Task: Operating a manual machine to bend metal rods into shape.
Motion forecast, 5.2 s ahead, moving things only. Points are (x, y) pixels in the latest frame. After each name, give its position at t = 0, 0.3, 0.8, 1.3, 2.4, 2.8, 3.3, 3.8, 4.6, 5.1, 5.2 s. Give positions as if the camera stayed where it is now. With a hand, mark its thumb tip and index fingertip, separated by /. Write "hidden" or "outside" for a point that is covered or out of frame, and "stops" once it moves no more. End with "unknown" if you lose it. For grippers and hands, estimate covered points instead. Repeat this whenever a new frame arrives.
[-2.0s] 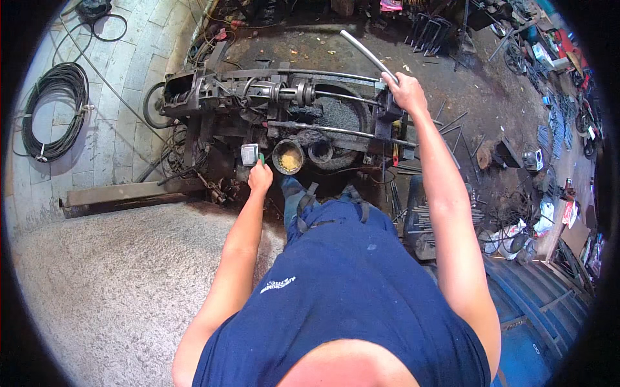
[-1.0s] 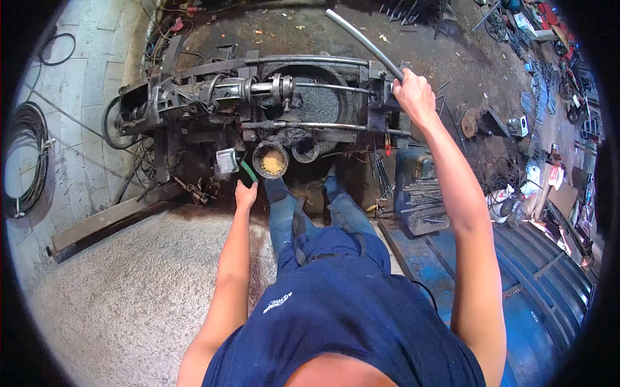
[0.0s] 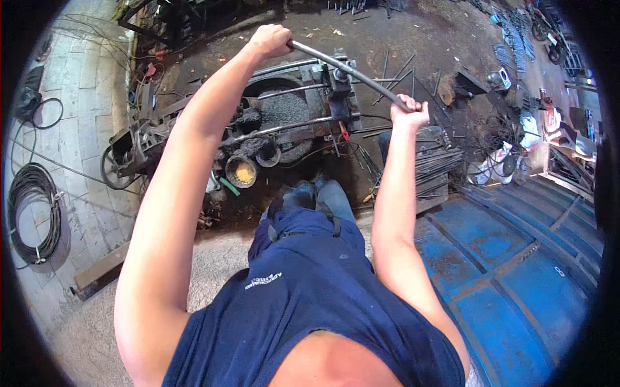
long steel vise handle bar: (347, 70) (344, 74) (333, 74) (321, 73) (330, 75) (338, 73) (336, 67) stops
thin metal rod: (325, 86) (325, 86) (325, 86) (325, 86) (325, 86) (325, 86) (325, 86) (332, 83) (405, 95) (356, 133) (334, 132)
left hand: (285, 52)/(284, 45) (287, 51)/(281, 49) (285, 95)/(277, 101) (247, 206)/(252, 200) (258, 199)/(265, 196) (263, 198)/(268, 196) (270, 207)/(274, 205) (289, 220)/(292, 219) (294, 201)/(294, 204) (269, 176)/(270, 177) (257, 174)/(259, 173)
right hand: (427, 105)/(419, 109) (426, 108)/(418, 115) (406, 40)/(403, 46) (246, 89)/(269, 99) (332, 82)/(353, 69) (340, 96)/(345, 59) (364, 90)/(357, 75) (348, 91)/(340, 81) (426, 102)/(425, 97) (375, 150)/(376, 145) (339, 143)/(342, 142)

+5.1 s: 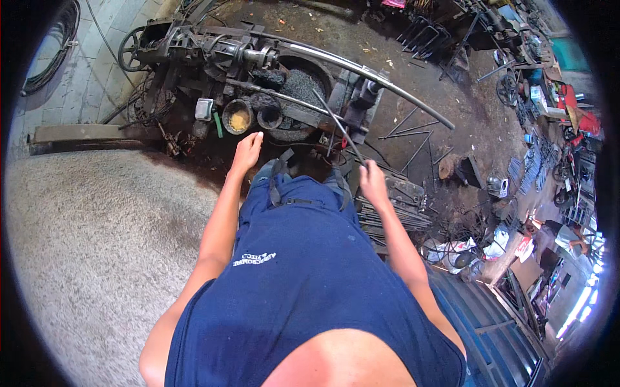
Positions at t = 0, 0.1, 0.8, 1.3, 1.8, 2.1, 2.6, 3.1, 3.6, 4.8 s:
thin metal rod: (354, 147) (324, 133) (297, 110) (295, 114) (288, 120) (295, 93) (324, 70) (359, 99) (398, 132) (444, 145)
left hand: (260, 134)/(260, 136) (252, 126)/(253, 127) (226, 125)/(228, 127) (246, 110)/(246, 102) (317, 125)/(318, 121) (331, 108)/(334, 100) (349, 95)/(342, 93) (342, 95)/(348, 88) (354, 134)/(354, 123) (321, 66)/(329, 59)
right hand: (363, 167)/(366, 164) (337, 143)/(339, 145) (320, 123)/(323, 128) (330, 128)/(333, 121) (335, 125)/(332, 116) (337, 139)/(345, 134) (337, 111)/(344, 109) (355, 116)/(361, 111) (374, 143)/(375, 137) (410, 141)/(408, 141)

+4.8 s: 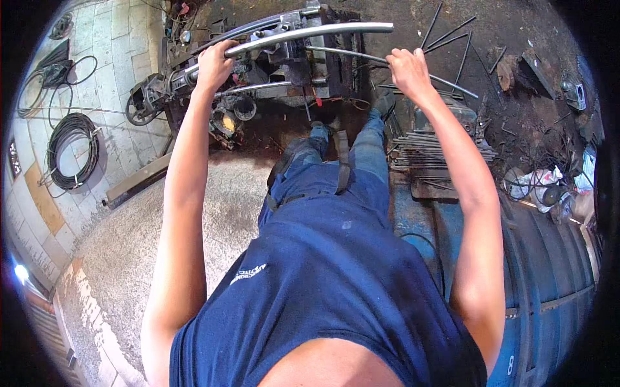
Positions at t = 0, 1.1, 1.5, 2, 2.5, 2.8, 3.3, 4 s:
long steel vise handle bar: (298, 34) (285, 37) stops
thin metal rod: (395, 64) (359, 44) (343, 44) (325, 39) (322, 43) (315, 43) stops
left hand: (230, 57)/(236, 43) (274, 57)/(280, 52) (280, 55)/(281, 54) (277, 44)/(284, 45) (273, 41)/(277, 42) (264, 45)/(272, 45) (292, 50)/(294, 48) (286, 43)/(291, 45)
right hand: (394, 65)/(392, 66) (355, 45)/(348, 40) (348, 47)/(342, 42) (323, 50)/(318, 38) (326, 57)/(327, 56) (320, 42)/(318, 45) (318, 42)/(317, 45) (320, 40)/(322, 43)

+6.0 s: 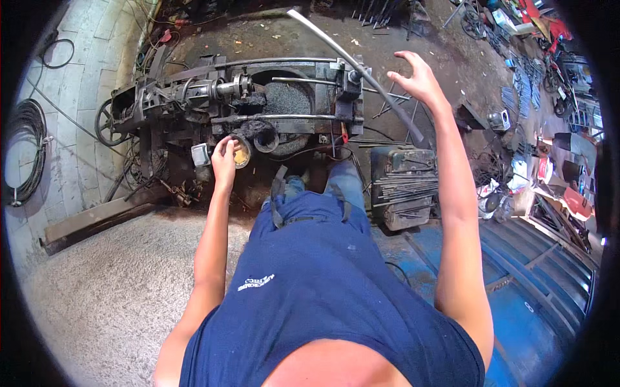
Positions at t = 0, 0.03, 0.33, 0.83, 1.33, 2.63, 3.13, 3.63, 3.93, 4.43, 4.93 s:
left hand: (229, 142)/(230, 139) (230, 139)/(231, 135) (232, 152)/(232, 147) (293, 90)/(281, 75) (306, 71)/(286, 71) (310, 39)/(306, 30) (211, 167)/(210, 163) (216, 188)/(215, 183) (212, 177)/(210, 172) (226, 100)/(231, 73) (234, 106)/(241, 70)
right hand: (391, 70)/(397, 57) (391, 67)/(400, 52) (336, 141)/(332, 137) (424, 65)/(428, 62) (437, 76)/(433, 85) (427, 129)/(423, 126) (255, 106)/(259, 92) (238, 94)/(238, 81) (239, 93)/(238, 81) (355, 114)/(367, 108) (356, 93)/(374, 69)

